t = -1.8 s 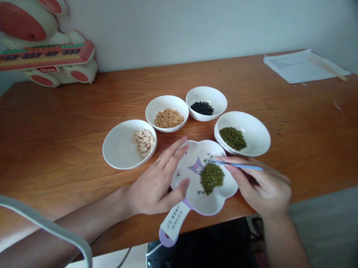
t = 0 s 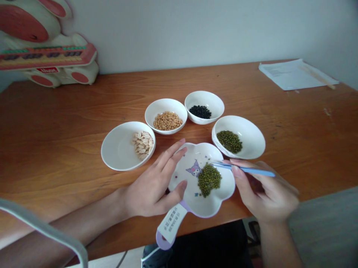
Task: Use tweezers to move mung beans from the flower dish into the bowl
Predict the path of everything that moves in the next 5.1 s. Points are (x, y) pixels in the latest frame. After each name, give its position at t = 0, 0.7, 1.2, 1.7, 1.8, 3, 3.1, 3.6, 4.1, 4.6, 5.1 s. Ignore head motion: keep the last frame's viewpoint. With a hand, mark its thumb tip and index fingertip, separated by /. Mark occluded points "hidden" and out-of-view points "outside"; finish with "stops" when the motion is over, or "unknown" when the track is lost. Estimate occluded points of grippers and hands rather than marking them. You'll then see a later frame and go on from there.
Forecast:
blue tweezers: (244, 169) (240, 167) (235, 167) (235, 166) (235, 166) (251, 179) (239, 174) (235, 166) (234, 163) (235, 162) (287, 165)
right hand: (231, 169)/(230, 162) (229, 167)/(228, 158) (226, 167)/(222, 158) (226, 167)/(220, 160) (226, 167)/(219, 159) (235, 169)/(240, 164) (230, 169)/(230, 163) (228, 164)/(223, 157) (227, 162)/(223, 157) (227, 166)/(226, 160) (254, 169)/(266, 157)

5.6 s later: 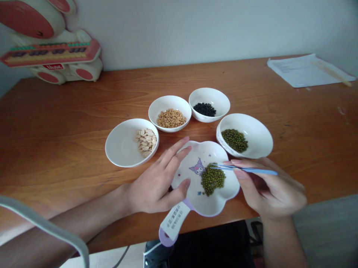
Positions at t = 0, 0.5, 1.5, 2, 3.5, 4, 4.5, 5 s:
blue tweezers: (245, 169) (234, 170) (242, 165) (233, 170) (234, 167) (232, 168) (296, 166) (249, 179)
right hand: (231, 167)/(232, 164) (226, 168)/(223, 167) (230, 165)/(230, 157) (220, 169)/(217, 164) (222, 167)/(220, 164) (221, 168)/(217, 164) (273, 160)/(281, 154) (235, 175)/(234, 170)

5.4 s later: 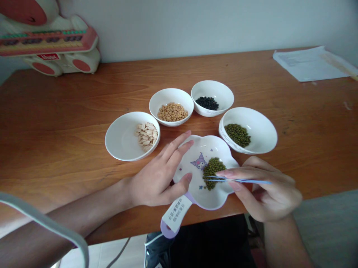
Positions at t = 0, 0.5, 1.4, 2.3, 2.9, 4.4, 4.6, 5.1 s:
blue tweezers: (237, 180) (234, 180) (233, 180) (238, 182) (281, 181) (239, 195) (274, 189) (300, 162)
right hand: (228, 175)/(222, 171) (225, 175)/(220, 172) (224, 174)/(220, 171) (228, 176)/(226, 173) (258, 178)/(264, 168) (228, 190)/(223, 188) (252, 183)/(257, 174) (285, 162)/(293, 153)

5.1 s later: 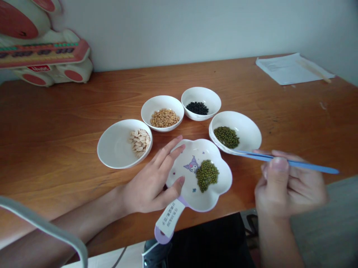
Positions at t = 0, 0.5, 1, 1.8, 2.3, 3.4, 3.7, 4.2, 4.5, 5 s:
blue tweezers: (280, 161) (231, 173) (225, 174) (225, 174) (232, 173) (221, 179) (222, 179) (286, 159) (235, 178) (226, 180)
right hand: (268, 161)/(273, 152) (222, 172)/(218, 164) (217, 172)/(212, 167) (218, 171)/(211, 166) (222, 170)/(220, 164) (211, 172)/(206, 169) (215, 172)/(210, 168) (270, 159)/(278, 149) (226, 173)/(225, 168) (217, 175)/(213, 171)

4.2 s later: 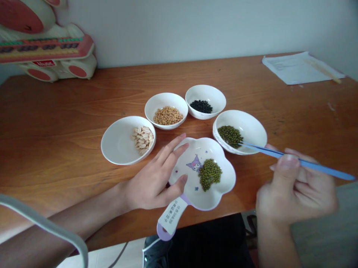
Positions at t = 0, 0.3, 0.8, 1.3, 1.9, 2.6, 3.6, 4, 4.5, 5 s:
blue tweezers: (294, 160) (240, 177) (230, 180) (229, 178) (306, 163) (235, 173) (230, 169) (249, 169) (298, 161) (278, 161)
right hand: (276, 159)/(285, 149) (229, 173)/(230, 168) (221, 174)/(218, 170) (219, 173)/(214, 168) (290, 160)/(292, 152) (225, 172)/(223, 165) (222, 169)/(218, 164) (235, 166)/(235, 160) (287, 157)/(292, 151) (266, 159)/(268, 152)

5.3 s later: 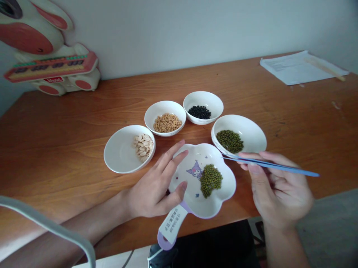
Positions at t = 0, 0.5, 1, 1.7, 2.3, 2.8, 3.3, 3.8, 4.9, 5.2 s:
blue tweezers: (270, 165) (269, 175) (258, 166) (265, 174) (274, 175) (266, 173) (256, 167) (262, 166) (255, 164) (250, 163)
right hand: (246, 164)/(255, 152) (241, 171)/(246, 168) (238, 166)/(241, 161) (241, 170)/(240, 165) (245, 168)/(246, 169) (237, 172)/(237, 158) (231, 168)/(229, 163) (234, 168)/(233, 159) (231, 171)/(232, 162) (230, 171)/(231, 160)

